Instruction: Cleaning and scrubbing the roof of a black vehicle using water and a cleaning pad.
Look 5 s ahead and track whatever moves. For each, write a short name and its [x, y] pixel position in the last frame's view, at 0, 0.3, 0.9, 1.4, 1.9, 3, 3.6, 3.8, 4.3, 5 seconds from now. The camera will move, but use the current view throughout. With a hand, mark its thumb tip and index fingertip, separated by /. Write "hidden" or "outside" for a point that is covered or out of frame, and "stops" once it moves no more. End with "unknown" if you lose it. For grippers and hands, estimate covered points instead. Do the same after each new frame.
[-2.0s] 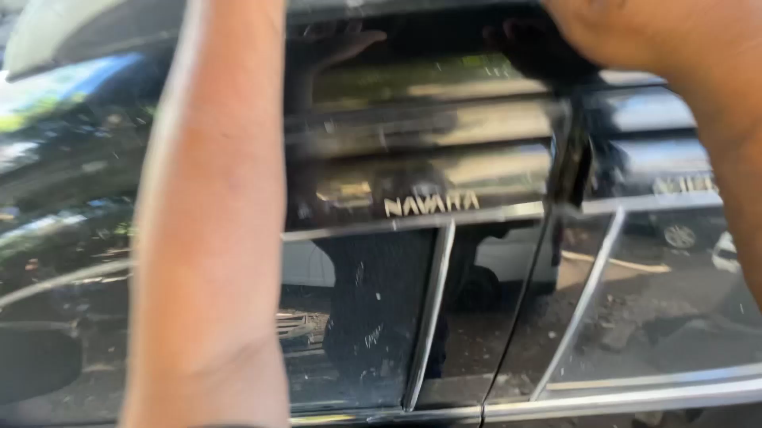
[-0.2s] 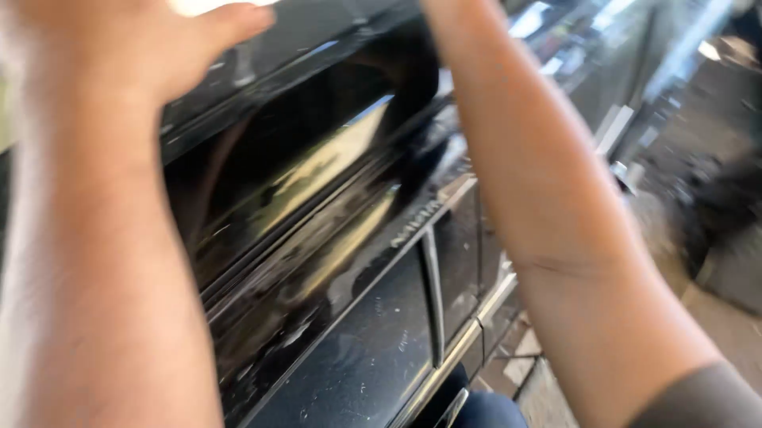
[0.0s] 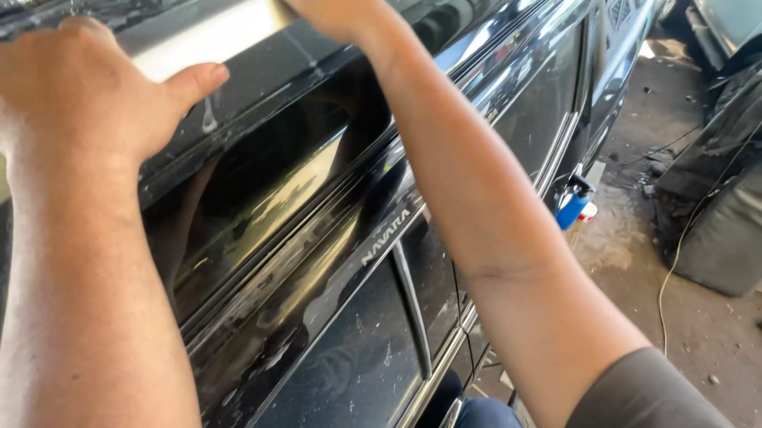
left hand: [214, 85]/[99, 75] [219, 103]/[189, 109] [203, 135]/[136, 127] [214, 142]/[102, 109] outside [207, 9]/outside [356, 231]/[331, 255] [313, 241]/[282, 266] [301, 239]/[288, 232] [329, 260]/[220, 296]

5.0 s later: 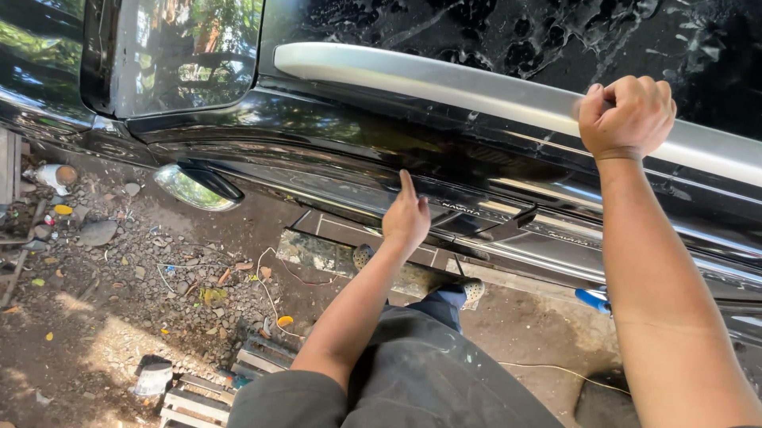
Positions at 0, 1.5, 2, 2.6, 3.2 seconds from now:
left hand: [426, 201]/[403, 171] [421, 208]/[438, 177] [379, 286]/[371, 274] [360, 291]/[358, 297] [582, 65]/[583, 48]
right hand: [604, 102]/[606, 113] [614, 103]/[615, 113] [614, 106]/[613, 116] [611, 108]/[610, 122] [608, 86]/[616, 102]

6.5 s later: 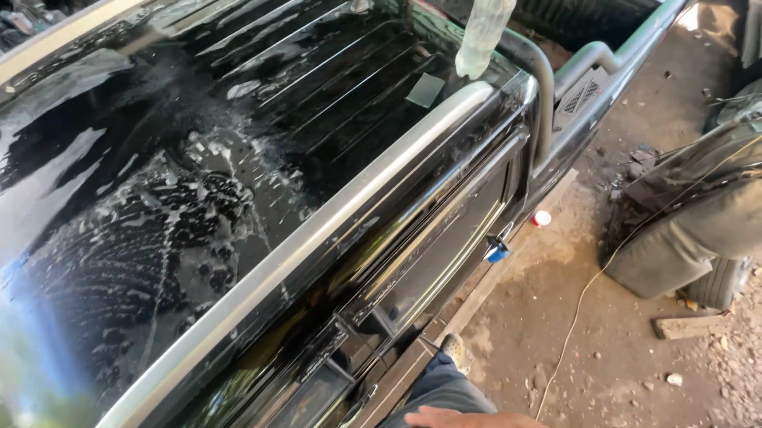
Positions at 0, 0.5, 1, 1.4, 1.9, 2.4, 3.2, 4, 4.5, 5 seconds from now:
clear plastic bottle with red cap: [486, 26] [486, 26] [486, 26] [486, 26] [486, 26] [486, 26] [465, 16] [353, 127] [353, 125] [359, 110]
gray-green rectangular scrubbing pad: [425, 90] [425, 90] [425, 90] [425, 90] [369, 109] [311, 181] [309, 180] [315, 178] [356, 156] [356, 156]

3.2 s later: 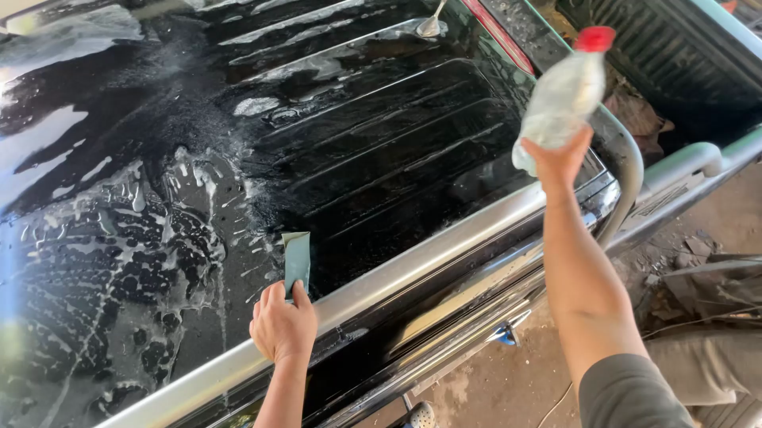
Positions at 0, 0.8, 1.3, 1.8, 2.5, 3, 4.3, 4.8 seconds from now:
clear plastic bottle with red cap: [562, 101] [365, 218] [360, 230] [365, 239] [329, 206] [307, 168] [317, 147] [313, 149]
gray-green rectangular scrubbing pad: [296, 262] [308, 253] [364, 241] stops
left hand: [298, 284]/[288, 287] [296, 294]/[298, 289] [330, 394]/[316, 366] [316, 295]/[291, 273] [197, 360]/[140, 374] [225, 322]/[212, 293] [94, 276]/[55, 284] [295, 169]/[253, 138]
right hand: [523, 143]/[572, 120] [402, 218]/[377, 195] [410, 229]/[373, 214] [398, 220]/[354, 224] [376, 201]/[337, 208] [337, 160]/[316, 167] [362, 150]/[327, 137] [351, 149]/[328, 135]

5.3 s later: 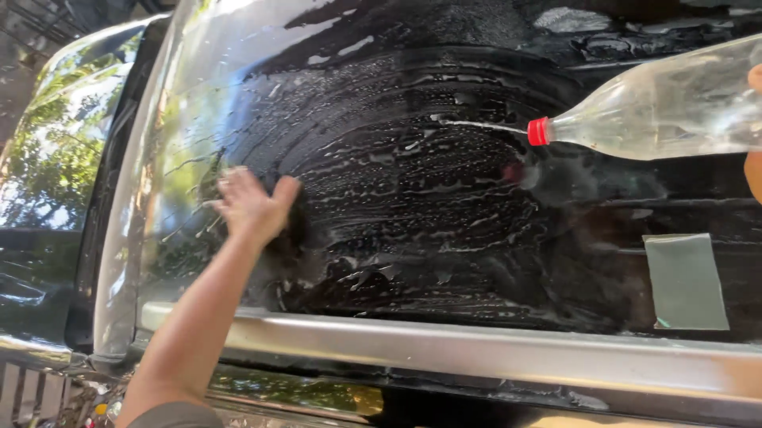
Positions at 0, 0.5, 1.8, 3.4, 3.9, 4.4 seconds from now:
clear plastic bottle with red cap: [679, 105] [448, 124] [506, 102] hidden [244, 174] [253, 164]
left hand: [303, 182]/[247, 161] [388, 304]/[418, 241] [409, 194]/[381, 135] [196, 255]/[161, 218] [218, 268]/[204, 220] [208, 268]/[186, 216]
right hand: [709, 125]/[692, 85] [500, 138]/[453, 116] [565, 125]/[535, 94] unknown

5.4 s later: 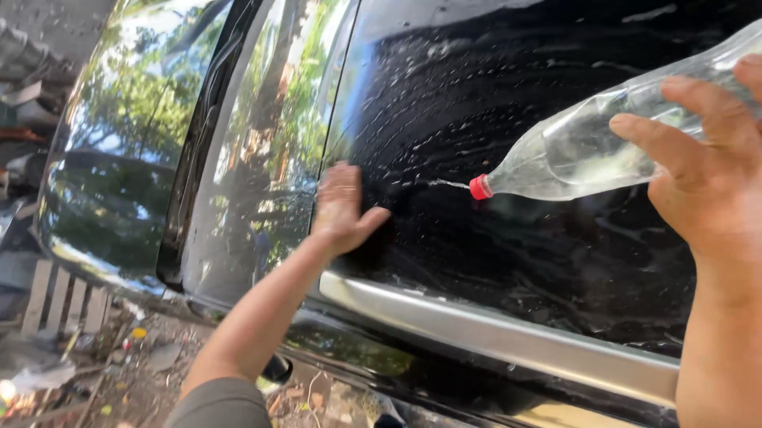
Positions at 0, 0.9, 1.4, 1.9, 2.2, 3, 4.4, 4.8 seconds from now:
clear plastic bottle with red cap: [631, 133] [681, 105] [688, 127] [721, 117] [709, 119] [742, 104] hidden [699, 107]
left hand: [390, 213]/[361, 162] [326, 128]/[326, 137] [608, 264]/[622, 196] [394, 129]/[372, 116] [669, 207]/[686, 131] [453, 141]/[428, 111] [465, 252]/[464, 189] [461, 220]/[426, 163]
right hand: [687, 138]/[635, 124] [751, 142]/[723, 99] [744, 141]/[707, 110] outside outside/[755, 106] outside unknown

